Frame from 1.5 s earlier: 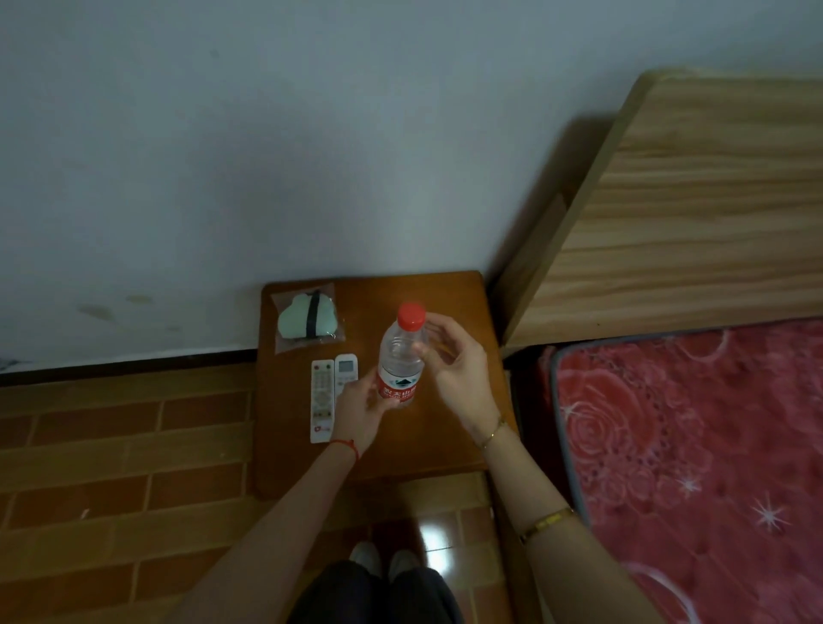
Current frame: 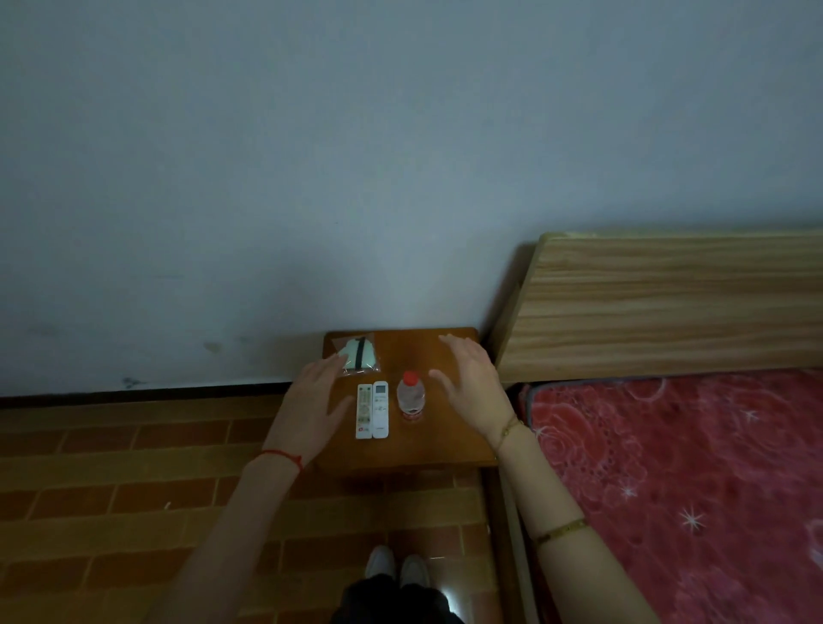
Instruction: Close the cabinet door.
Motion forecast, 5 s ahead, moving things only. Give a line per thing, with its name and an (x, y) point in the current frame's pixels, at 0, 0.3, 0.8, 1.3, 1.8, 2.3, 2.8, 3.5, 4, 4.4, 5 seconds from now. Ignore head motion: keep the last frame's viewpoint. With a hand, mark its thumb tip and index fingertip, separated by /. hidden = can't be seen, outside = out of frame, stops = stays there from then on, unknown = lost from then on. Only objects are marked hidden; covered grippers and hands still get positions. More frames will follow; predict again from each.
left hand: (352, 397)/(344, 349) (328, 428)/(314, 372) (247, 502)/(225, 441) outside outside unknown
right hand: (431, 369)/(444, 333) (430, 398)/(445, 353) (389, 428)/(398, 373) (165, 522)/(158, 459) outside outside unknown

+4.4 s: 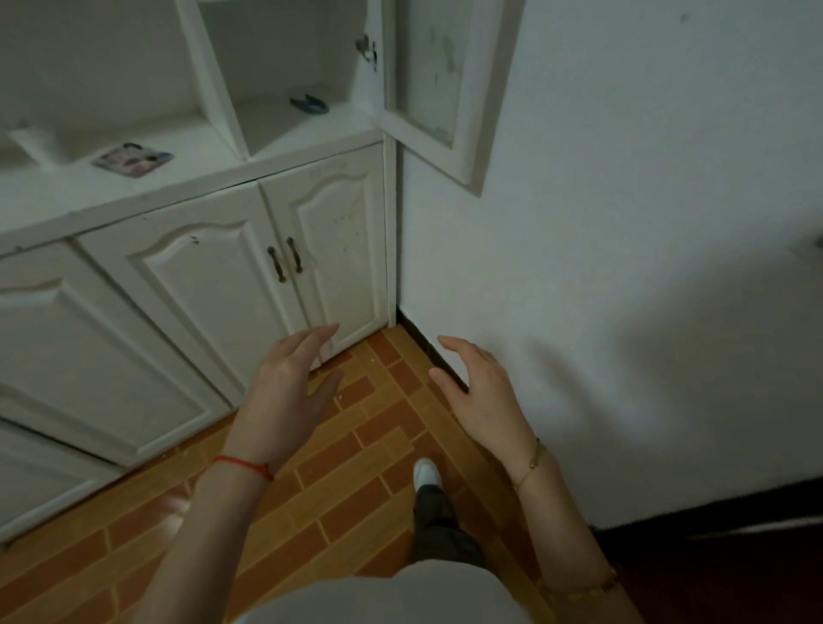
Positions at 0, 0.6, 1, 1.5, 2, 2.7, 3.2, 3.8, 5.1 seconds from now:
white cabinet door with glass panel: (435, 71) (435, 71) (435, 71) (435, 71) (435, 71) outside outside outside outside
left hand: (339, 372)/(334, 326) (384, 207)/(376, 176) (406, 164)/(399, 132) outside outside outside outside outside outside
right hand: (432, 366)/(438, 334) (446, 202)/(446, 184) (457, 156)/(457, 139) outside outside outside outside outside outside

